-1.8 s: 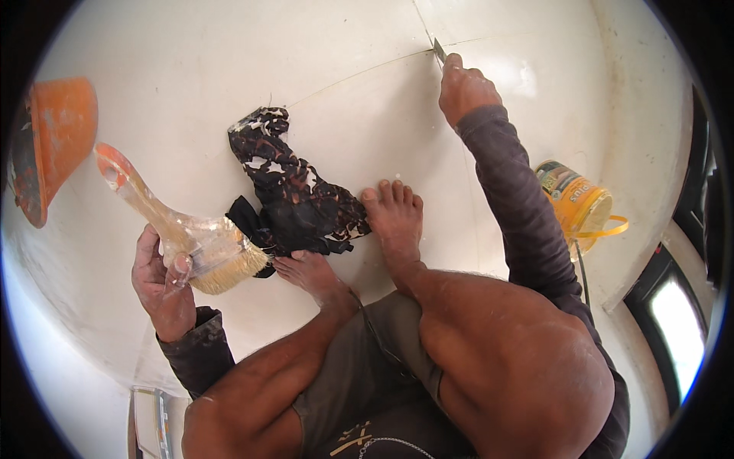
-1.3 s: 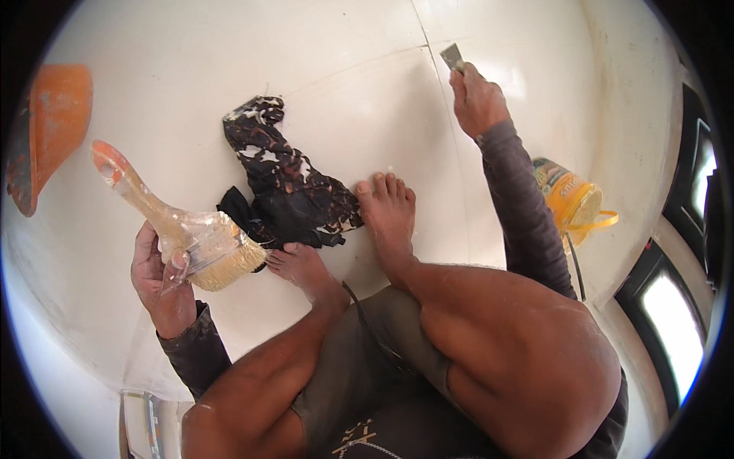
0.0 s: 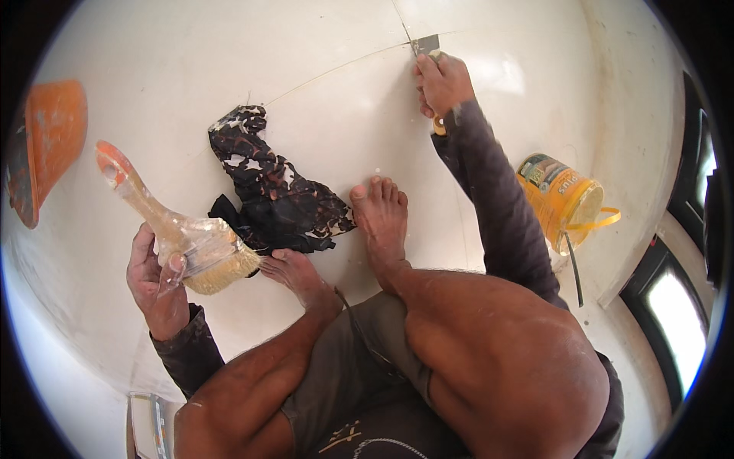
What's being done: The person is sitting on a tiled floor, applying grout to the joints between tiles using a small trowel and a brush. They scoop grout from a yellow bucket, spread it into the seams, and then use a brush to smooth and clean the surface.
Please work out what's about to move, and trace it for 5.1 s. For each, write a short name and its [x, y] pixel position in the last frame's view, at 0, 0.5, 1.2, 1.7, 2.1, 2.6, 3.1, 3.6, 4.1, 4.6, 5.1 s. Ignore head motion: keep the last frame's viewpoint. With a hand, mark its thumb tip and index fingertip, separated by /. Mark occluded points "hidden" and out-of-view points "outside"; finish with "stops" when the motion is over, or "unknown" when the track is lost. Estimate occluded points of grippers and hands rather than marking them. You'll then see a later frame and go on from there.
putty knife with yellow handle: [431, 57] [423, 53] [415, 48] [435, 52] [422, 59] [413, 35] [430, 51] [450, 44] [425, 32] [492, 66] [511, 135]
wide paintbrush with orange-tipped handle: [178, 229] [164, 225] [171, 208] [167, 205] [167, 212] [146, 210] [203, 200] [201, 202] [171, 192] [207, 137] [339, 92]
left hand: [177, 258]/[160, 214] [158, 248]/[147, 211] [165, 227]/[153, 196] [163, 226]/[151, 192] [161, 235]/[149, 200] [138, 233]/[132, 201] [198, 221]/[179, 186] [199, 233]/[176, 185] [163, 221]/[150, 180] [200, 158]/[185, 124] [341, 120]/[294, 68]
right hand: [420, 58]/[420, 74] [416, 57]/[422, 68] [410, 56]/[417, 66] [426, 48]/[435, 62] [409, 48]/[419, 57] [407, 44]/[418, 53] [428, 58]/[435, 74] [446, 50]/[453, 60] [424, 40]/[436, 49] [480, 68]/[479, 83] [515, 141]/[512, 137]

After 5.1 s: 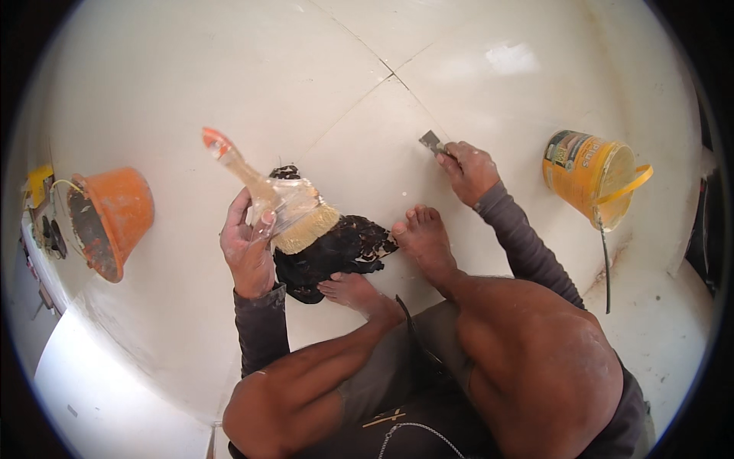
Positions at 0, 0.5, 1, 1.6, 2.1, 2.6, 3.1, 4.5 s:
putty knife with yellow handle: [440, 149] [413, 160] [413, 160] [373, 147] [381, 220] [358, 285] [342, 279] [655, 262]
wide paintbrush with orange-tipped handle: [272, 195] [293, 231] [417, 25] [374, 37] [384, 61] [396, 45] [372, 30] outside
left hand: [269, 214]/[252, 188] [289, 298]/[265, 260] [372, 268]/[387, 248] [386, 204]/[407, 176] [400, 272]/[433, 258] [385, 330]/[420, 322] [357, 325]/[389, 315] [438, 320]/[467, 307]
right hand: [440, 155]/[443, 150] [301, 277]/[289, 231] [410, 34]/[399, 22] [313, 0]/outside [370, 55]/[365, 48] [397, 83]/[399, 79] [352, 49]/[361, 32] [663, 317]/[667, 287]

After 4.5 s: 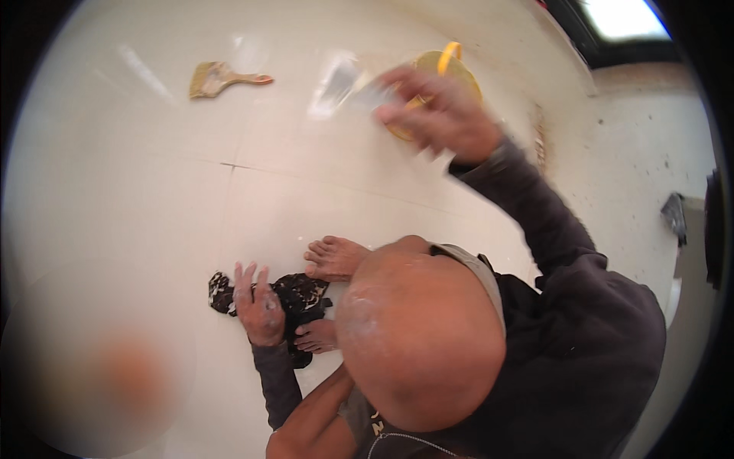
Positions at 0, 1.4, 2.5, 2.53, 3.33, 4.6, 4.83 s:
putty knife with yellow handle: [392, 96] [485, 86] [203, 194] [204, 192] [204, 181] [203, 193] [211, 206]
left hand: [263, 290]/[264, 270] [238, 300]/[233, 283] [254, 339]/[247, 330] stops
right hand: [394, 117]/[391, 96] [487, 76]/[487, 87] [197, 201]/[188, 207] [198, 199]/[190, 205] [198, 186]/[190, 200] [194, 208]/[191, 204] [198, 224]/[199, 218]

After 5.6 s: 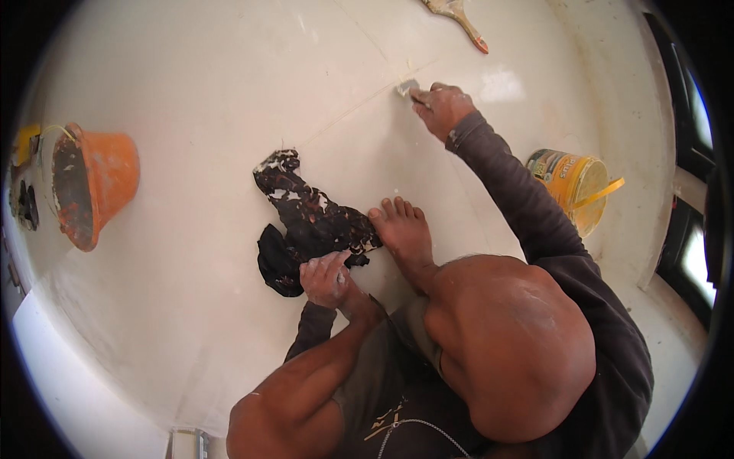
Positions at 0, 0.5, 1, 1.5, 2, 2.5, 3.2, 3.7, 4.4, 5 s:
putty knife with yellow handle: [416, 94] [436, 82] [440, 71] [429, 86] [451, 64] [452, 66] [405, 116] [432, 109] [484, 129] [416, 48]
left hand: [337, 263]/[347, 251] [344, 263]/[352, 251] [350, 267]/[359, 254] [343, 268]/[353, 255] [341, 266]/[350, 253] [344, 274]/[354, 262] [353, 273]/[364, 260] [362, 280]/[373, 267] [359, 308]/[367, 299] [310, 289]/[312, 278]
right hand: [417, 104]/[413, 92] [429, 86]/[432, 85] [433, 64]/[432, 60] [435, 97]/[426, 84] [457, 75]/[449, 63] [453, 56]/[458, 55] [410, 105]/[413, 105] [446, 120]/[438, 114] [499, 149]/[491, 136] [438, 50]/[417, 47]

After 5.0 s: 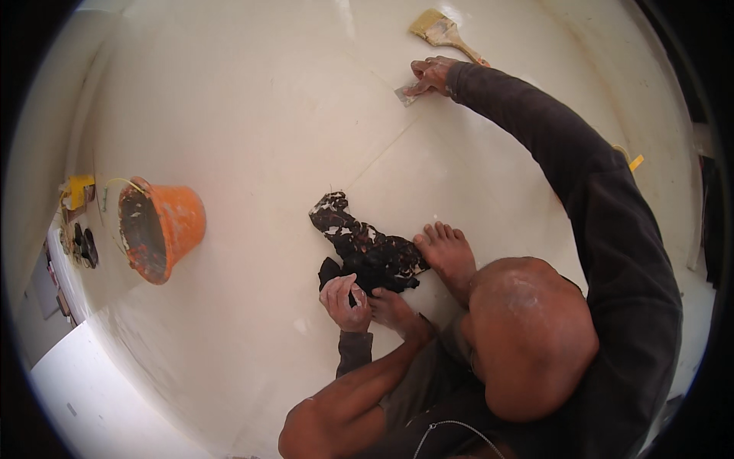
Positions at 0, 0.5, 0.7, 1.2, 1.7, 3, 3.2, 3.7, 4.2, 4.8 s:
putty knife with yellow handle: [413, 92] [407, 77] [376, 69] [362, 57] [435, 129] [533, 181] stops
wide paintbrush with orange-tipped handle: [448, 36] [448, 36] [448, 36] [448, 36] [448, 36] [464, 37] [449, 21] [336, 23] [475, 139] [392, 198]
left hand: [352, 286]/[352, 276] [334, 279]/[332, 270] [326, 277]/[324, 269] [320, 291]/[317, 281] [357, 280]/[339, 265] [392, 284]/[371, 259] [364, 288]/[340, 271] [325, 285]/[302, 275] [334, 283]/[313, 272] [371, 277]/[350, 263]
right hand: [423, 93]/[407, 95] [408, 69]/[391, 77] [371, 66]/[359, 70] [359, 60]/[351, 54] [439, 143]/[444, 137] [497, 73]/[515, 61] [477, 30]/[498, 37] [331, 21]/[319, 21] [482, 141]/[471, 143] [407, 202]/[400, 195]

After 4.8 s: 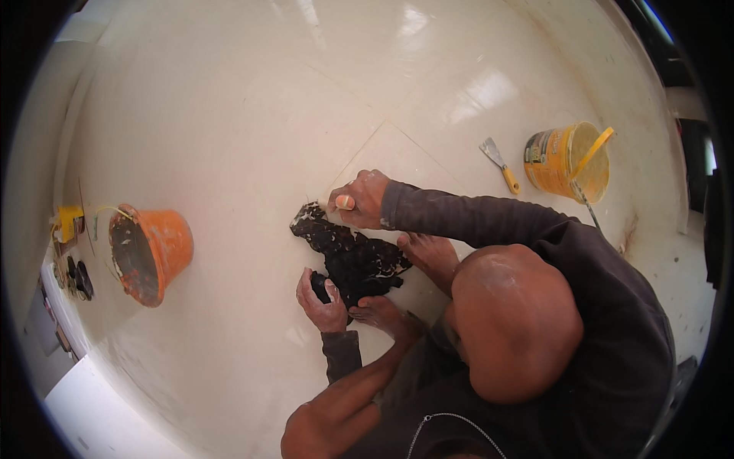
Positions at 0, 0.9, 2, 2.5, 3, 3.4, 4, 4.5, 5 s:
wide paintbrush with orange-tipped handle: [339, 204] [163, 173] [100, 314] [112, 318] [196, 77] [277, 80] [390, 39] [292, 221] [461, 97]
left hand: [325, 281]/[304, 271] [251, 335]/[236, 326] [255, 419]/[241, 415] [262, 361]/[250, 357] [269, 355]/[254, 350] [273, 317]/[258, 311] [271, 310]/[257, 303] [290, 294]/[274, 286] [368, 291]/[321, 269]
right hand: [344, 206]/[337, 200] [165, 171]/[169, 152] [101, 348]/[96, 336] [112, 313]/[107, 312] [183, 86]/[187, 75] [285, 80]/[281, 82] [397, 41]/[398, 38] [300, 227]/[293, 225] [452, 100]/[451, 97]

